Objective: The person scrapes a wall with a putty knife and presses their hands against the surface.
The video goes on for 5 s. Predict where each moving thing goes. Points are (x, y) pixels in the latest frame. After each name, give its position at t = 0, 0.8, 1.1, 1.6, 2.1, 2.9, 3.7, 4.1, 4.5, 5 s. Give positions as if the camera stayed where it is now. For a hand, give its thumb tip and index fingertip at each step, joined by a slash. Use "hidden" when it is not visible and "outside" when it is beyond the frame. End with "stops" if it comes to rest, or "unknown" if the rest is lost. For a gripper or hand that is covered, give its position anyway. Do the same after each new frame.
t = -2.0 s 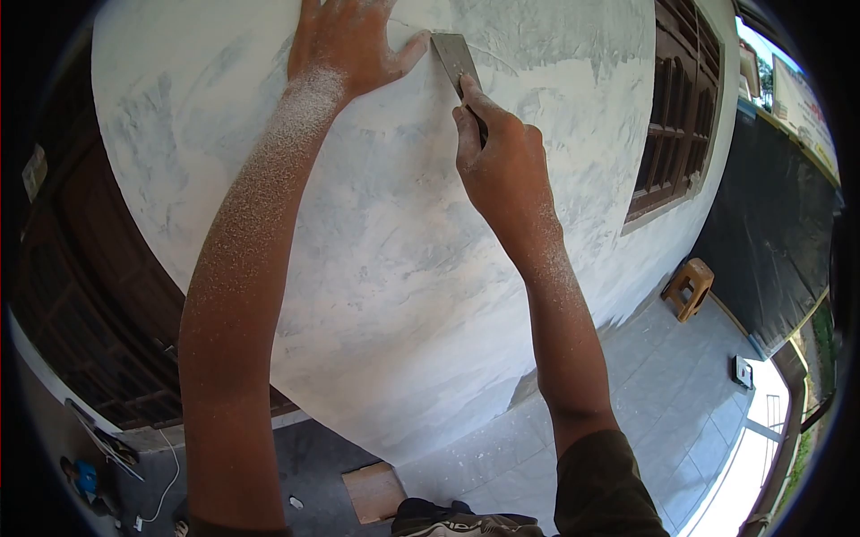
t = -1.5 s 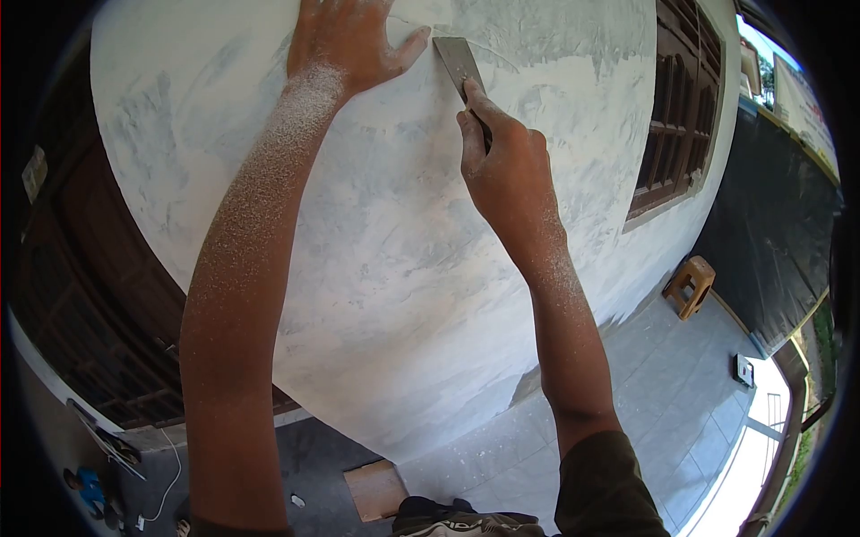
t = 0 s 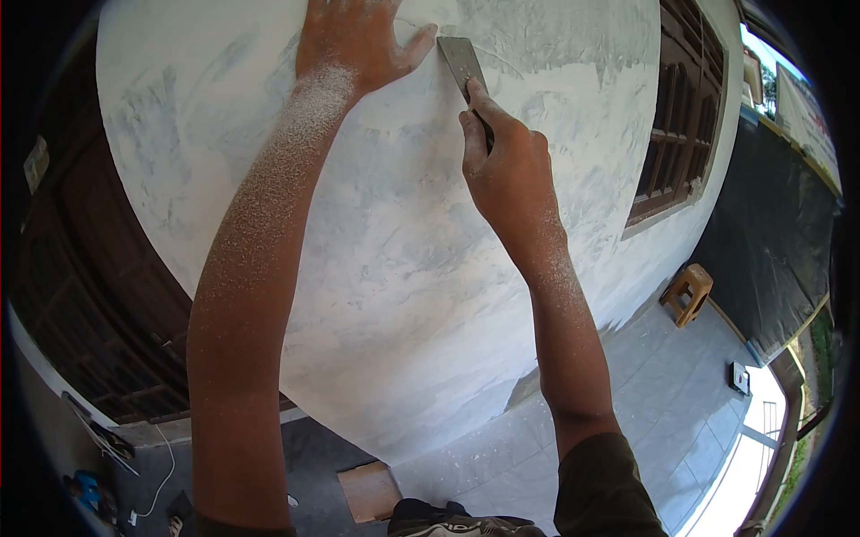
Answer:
metal putty knife with dark handle: (470, 81) (469, 65) (470, 64) (470, 76) (469, 62) (470, 59) (472, 69) (472, 61) (473, 53) (473, 64)
right hand: (471, 115)/(471, 94) (472, 103)/(474, 82) (474, 101)/(476, 81) (470, 111)/(474, 89) (473, 100)/(475, 80) (473, 97)/(475, 75) (473, 104)/(476, 84) (474, 96)/(474, 77) (477, 87)/(477, 72) (477, 96)/(476, 77)

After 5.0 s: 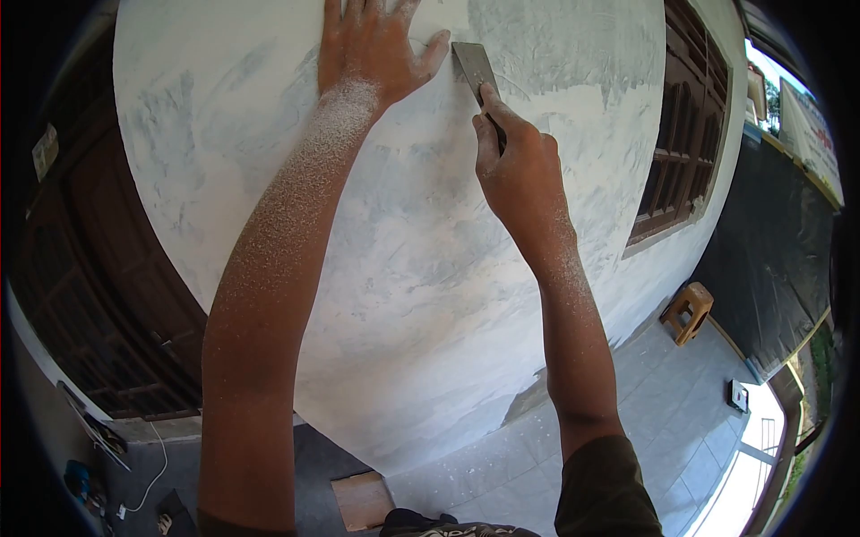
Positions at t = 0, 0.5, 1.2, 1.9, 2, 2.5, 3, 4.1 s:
metal putty knife with dark handle: (482, 86) (483, 80) (480, 86) (482, 67) (482, 75) (479, 66) (480, 82) (482, 66)

